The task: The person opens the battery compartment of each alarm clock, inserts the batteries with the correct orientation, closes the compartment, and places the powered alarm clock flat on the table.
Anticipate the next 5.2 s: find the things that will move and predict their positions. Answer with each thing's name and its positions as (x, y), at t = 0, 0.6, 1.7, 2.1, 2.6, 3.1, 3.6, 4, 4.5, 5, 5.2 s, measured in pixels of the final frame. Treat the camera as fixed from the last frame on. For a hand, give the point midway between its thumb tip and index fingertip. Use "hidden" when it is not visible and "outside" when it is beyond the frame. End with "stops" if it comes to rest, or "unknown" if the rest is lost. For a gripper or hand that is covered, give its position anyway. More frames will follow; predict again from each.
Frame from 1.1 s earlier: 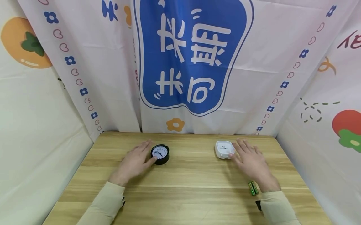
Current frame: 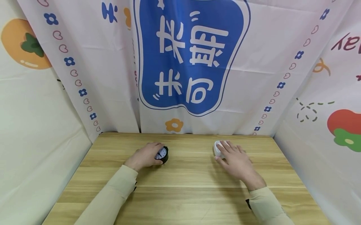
black and white twin-bell alarm clock: (160, 154) (160, 156) (174, 156) (178, 158) (184, 159) (186, 159) (188, 158) (190, 154) stops
left hand: (159, 153) (159, 155) (171, 156) (176, 157) (182, 158) (184, 160) (183, 155) (177, 147) stops
right hand: (211, 150) (207, 152) (202, 150) (196, 150) (189, 153) (188, 154) (190, 152) (193, 148) stops

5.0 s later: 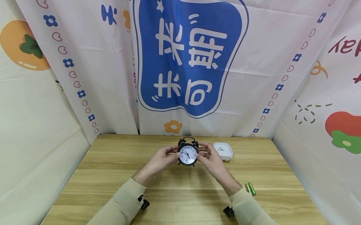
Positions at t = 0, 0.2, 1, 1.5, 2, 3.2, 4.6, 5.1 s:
black and white twin-bell alarm clock: (188, 154) (187, 154) (183, 150) (184, 149) (186, 149) (187, 156) (183, 171) (182, 170)
left hand: (175, 150) (175, 149) (176, 150) (178, 153) (180, 154) (179, 155) (175, 163) (172, 163)
right hand: (192, 149) (192, 149) (191, 150) (192, 148) (191, 149) (191, 152) (186, 162) (190, 160)

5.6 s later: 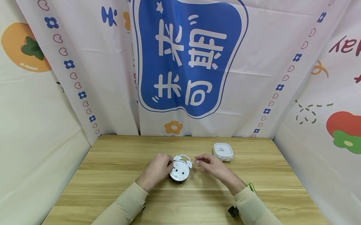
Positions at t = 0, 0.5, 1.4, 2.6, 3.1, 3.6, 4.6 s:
black and white twin-bell alarm clock: (180, 171) (181, 173) (185, 174) stops
white battery compartment cover: (179, 176) (180, 178) (185, 179) stops
left hand: (168, 166) (168, 165) (175, 174) (178, 177) stops
right hand: (191, 160) (190, 161) (190, 162) (185, 174) (188, 175) stops

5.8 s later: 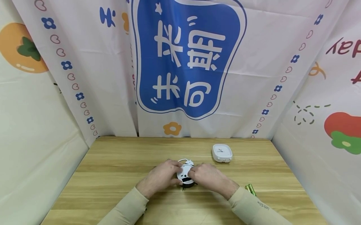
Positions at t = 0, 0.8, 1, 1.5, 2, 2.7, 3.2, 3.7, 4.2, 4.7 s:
right hand: (190, 175) (194, 168) (199, 167) (206, 167) (207, 169) (207, 171) (207, 171) (211, 169) (220, 169) (230, 171)

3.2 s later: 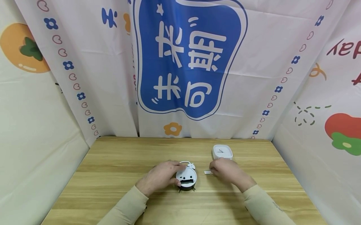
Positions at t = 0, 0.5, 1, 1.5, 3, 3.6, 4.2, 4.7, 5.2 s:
green AA battery: (252, 191) (252, 191) (252, 191) (252, 191) (252, 191) (251, 186) (251, 180) (251, 180) (247, 177)
right hand: (207, 172) (211, 169) (220, 169) (230, 172) (245, 182) (245, 179) (245, 174) stops

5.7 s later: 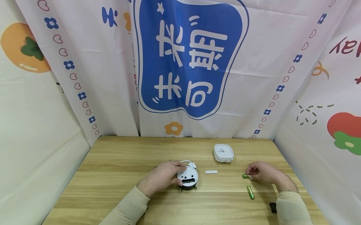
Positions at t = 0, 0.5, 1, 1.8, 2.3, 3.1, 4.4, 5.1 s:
green AA battery: (247, 176) (243, 174) (235, 171) (223, 167) (214, 168) (200, 174) (191, 181) (187, 182)
right hand: (244, 177) (239, 174) (231, 172) (219, 168) (211, 169) (196, 173) (187, 179) (184, 181)

